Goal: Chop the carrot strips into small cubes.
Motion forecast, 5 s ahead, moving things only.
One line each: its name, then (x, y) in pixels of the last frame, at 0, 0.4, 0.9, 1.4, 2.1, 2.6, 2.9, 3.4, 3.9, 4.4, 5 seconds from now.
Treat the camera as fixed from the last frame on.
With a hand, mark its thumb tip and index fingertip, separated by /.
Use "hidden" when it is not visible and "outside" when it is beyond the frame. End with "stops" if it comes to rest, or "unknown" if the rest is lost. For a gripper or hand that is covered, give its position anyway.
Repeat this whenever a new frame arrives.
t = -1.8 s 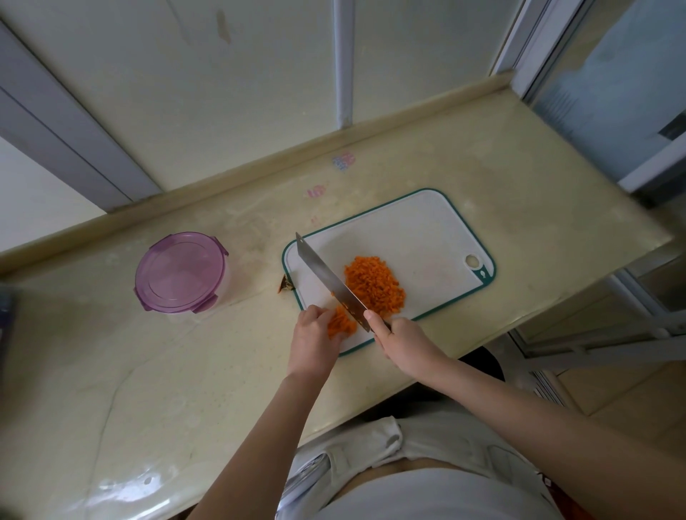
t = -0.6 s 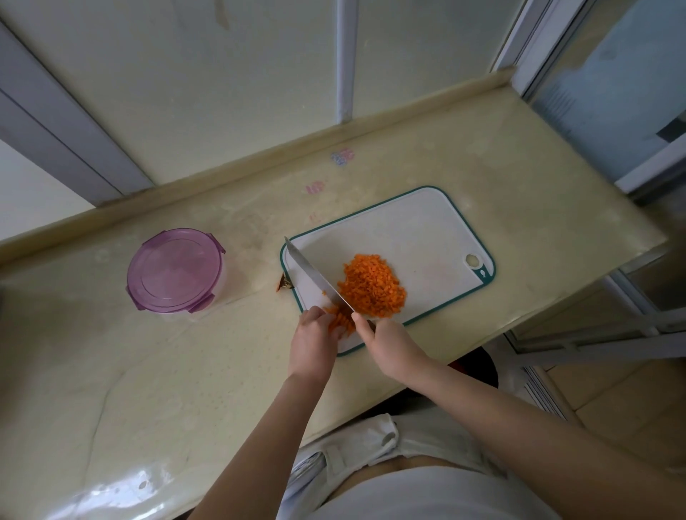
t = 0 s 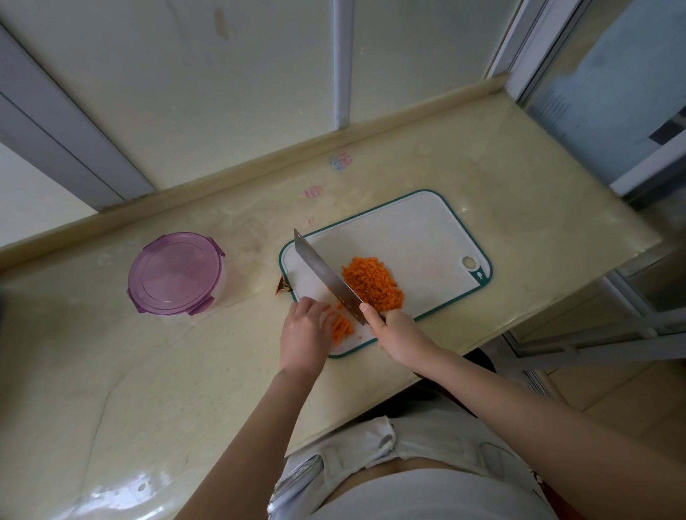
steel cleaver with brown wooden handle: (336, 285) (338, 292) (333, 299) (330, 296) (342, 285) (335, 292) (332, 296) (325, 290) (340, 281) (337, 294) (328, 301)
left hand: (328, 316)/(327, 307) (344, 336)/(333, 317) (333, 338)/(330, 331) (329, 341)/(331, 342) (342, 322)/(336, 315) (328, 320)/(331, 319) (327, 322)/(331, 322) (325, 323)/(333, 323) (321, 322)/(328, 306) (334, 336)/(328, 320) (327, 325)/(334, 325)
right hand: (360, 303)/(384, 337) (363, 315)/(382, 349) (358, 319)/(380, 353) (354, 320)/(381, 350) (363, 307)/(386, 343) (361, 312)/(379, 348) (355, 316)/(379, 352) (349, 315)/(372, 347) (365, 296)/(383, 329) (363, 314)/(384, 350) (351, 323)/(378, 357)

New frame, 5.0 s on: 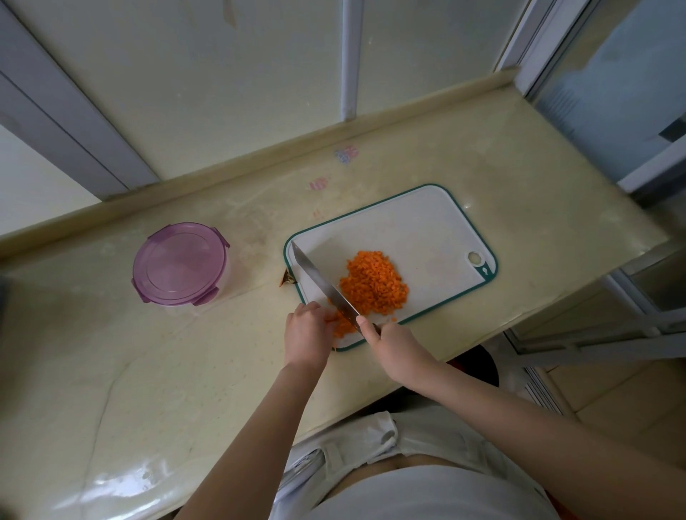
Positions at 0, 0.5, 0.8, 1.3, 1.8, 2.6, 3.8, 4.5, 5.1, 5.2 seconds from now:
steel cleaver with brown wooden handle: (333, 294) (332, 286) (331, 289) (335, 285) (343, 287) (331, 294) (339, 291) (330, 292) (349, 277) (346, 278)
left hand: (331, 318)/(338, 318) (330, 321)/(335, 321) (324, 327)/(336, 315) (337, 332)/(333, 311) (333, 324)/(333, 311) (332, 322)/(337, 321) (334, 316)/(333, 315) (333, 320)/(337, 325) (321, 316)/(330, 308) (319, 318)/(330, 309)
right hand: (356, 316)/(383, 351) (356, 309)/(381, 340) (356, 310)/(381, 342) (358, 304)/(375, 337) (367, 308)/(385, 344) (352, 321)/(376, 355) (362, 311)/(386, 348) (352, 317)/(370, 347) (370, 294)/(387, 328) (368, 296)/(387, 330)

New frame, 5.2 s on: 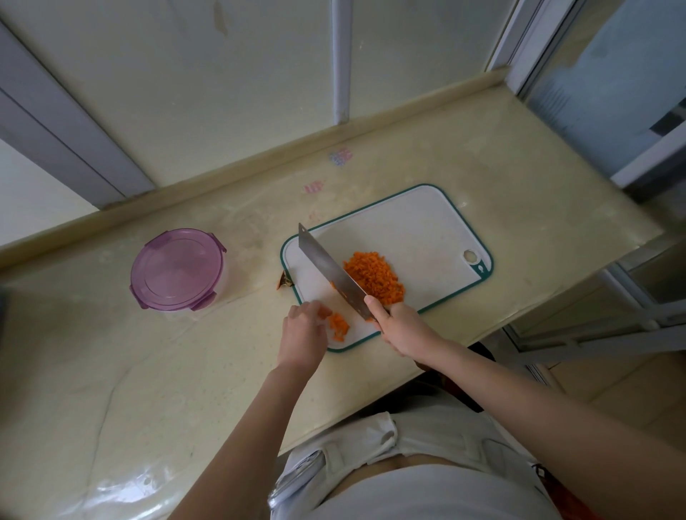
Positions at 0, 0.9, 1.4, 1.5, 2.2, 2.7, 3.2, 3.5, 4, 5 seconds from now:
steel cleaver with brown wooden handle: (342, 279) (338, 281) (340, 294) (338, 296) (329, 293) (341, 280) (339, 283) (339, 294) (336, 293) (339, 277)
left hand: (316, 320)/(327, 311) (338, 333)/(344, 311) (337, 327)/(325, 318) (336, 325)/(331, 319) (335, 325)/(337, 324) (338, 324)/(333, 324) (330, 317)/(330, 311) (335, 320)/(334, 315) (332, 321)/(336, 320) (338, 320)/(336, 322)
right hand: (364, 296)/(384, 330) (365, 302)/(382, 338) (366, 314)/(385, 350) (361, 316)/(381, 353) (353, 316)/(376, 350) (364, 299)/(386, 333) (365, 305)/(384, 341) (363, 313)/(383, 349) (359, 315)/(380, 350) (364, 299)/(382, 335)

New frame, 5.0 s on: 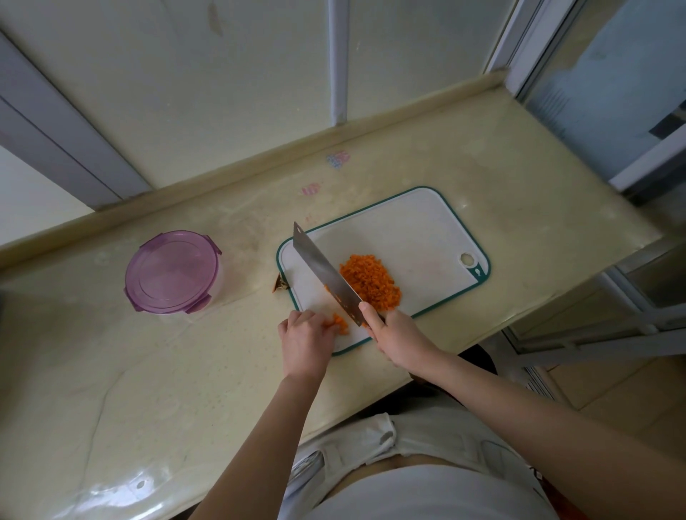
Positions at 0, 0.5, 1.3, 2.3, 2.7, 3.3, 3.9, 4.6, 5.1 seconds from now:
steel cleaver with brown wooden handle: (334, 281) (332, 297) (338, 281) (321, 298) (332, 285) (339, 285) (330, 296) (327, 287) (372, 257)
left hand: (334, 324)/(332, 325) (330, 326)/(332, 326) (331, 328)/(333, 325) (329, 327)/(334, 326) (335, 333)/(328, 330) (337, 322)/(327, 313) (331, 329)/(332, 331) (331, 326)/(332, 327) (383, 315)/(373, 277)
right hand: (359, 303)/(377, 339) (355, 319)/(379, 356) (360, 304)/(375, 341) (343, 326)/(363, 358) (355, 307)/(373, 342) (364, 312)/(383, 349) (353, 318)/(372, 358) (351, 310)/(372, 347) (397, 277)/(394, 317)

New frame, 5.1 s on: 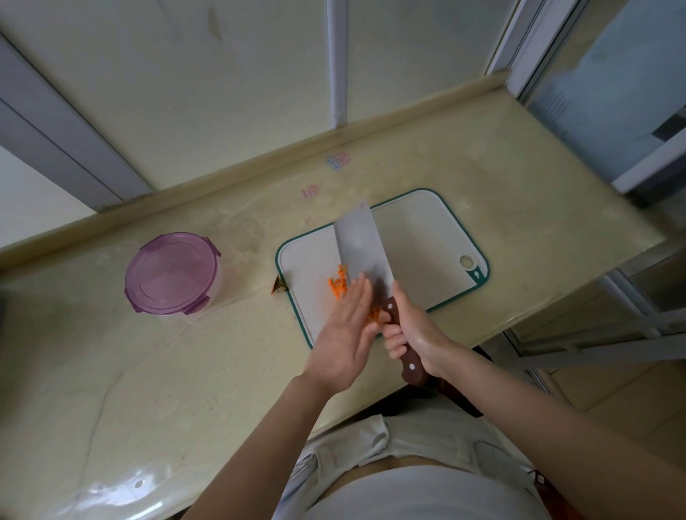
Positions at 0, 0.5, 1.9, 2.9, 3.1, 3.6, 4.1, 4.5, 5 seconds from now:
steel cleaver with brown wooden handle: (369, 259) (384, 276) (366, 291) (371, 313) (373, 314) (397, 313) (411, 302) (420, 278) (381, 227)
left hand: (379, 318)/(370, 280) (362, 294)/(347, 268) (410, 312)/(409, 277) (416, 322)/(418, 281) (406, 318)/(404, 277) (370, 292)/(353, 260) (392, 310)/(383, 275) (332, 282)/(324, 262) (323, 243)/(321, 232)
right hand: (394, 279)/(391, 320) (410, 287)/(414, 322) (394, 318)/(425, 318) (402, 347)/(440, 335) (399, 338)/(426, 323) (421, 335)/(446, 323) (436, 330)/(467, 322) (450, 314)/(493, 315) (411, 259)/(445, 258)

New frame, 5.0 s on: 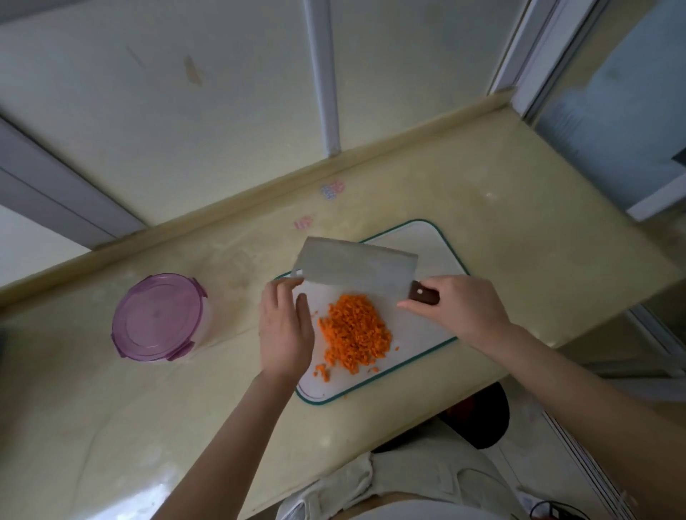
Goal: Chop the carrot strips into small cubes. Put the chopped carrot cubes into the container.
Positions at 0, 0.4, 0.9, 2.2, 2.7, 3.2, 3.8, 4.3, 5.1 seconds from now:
steel cleaver with brown wooden handle: (368, 272) (372, 275) (358, 268) (294, 228) (328, 247) (322, 250) (312, 222) (300, 238) (296, 240)
left hand: (303, 293)/(304, 279) (300, 312)/(295, 294) (377, 311)/(377, 280) (278, 273)/(272, 258) (311, 315)/(310, 305) (278, 261)/(281, 272) (303, 334)/(309, 316) (311, 344)/(312, 320) (274, 328)/(281, 305)
right hand: (398, 308)/(434, 307) (401, 306)/(437, 307) (392, 314)/(418, 306) (334, 223)/(353, 247) (365, 239)/(386, 262) (360, 241)/(386, 262) (345, 236)/(364, 237) (336, 241)/(339, 226) (319, 286)/(306, 271)

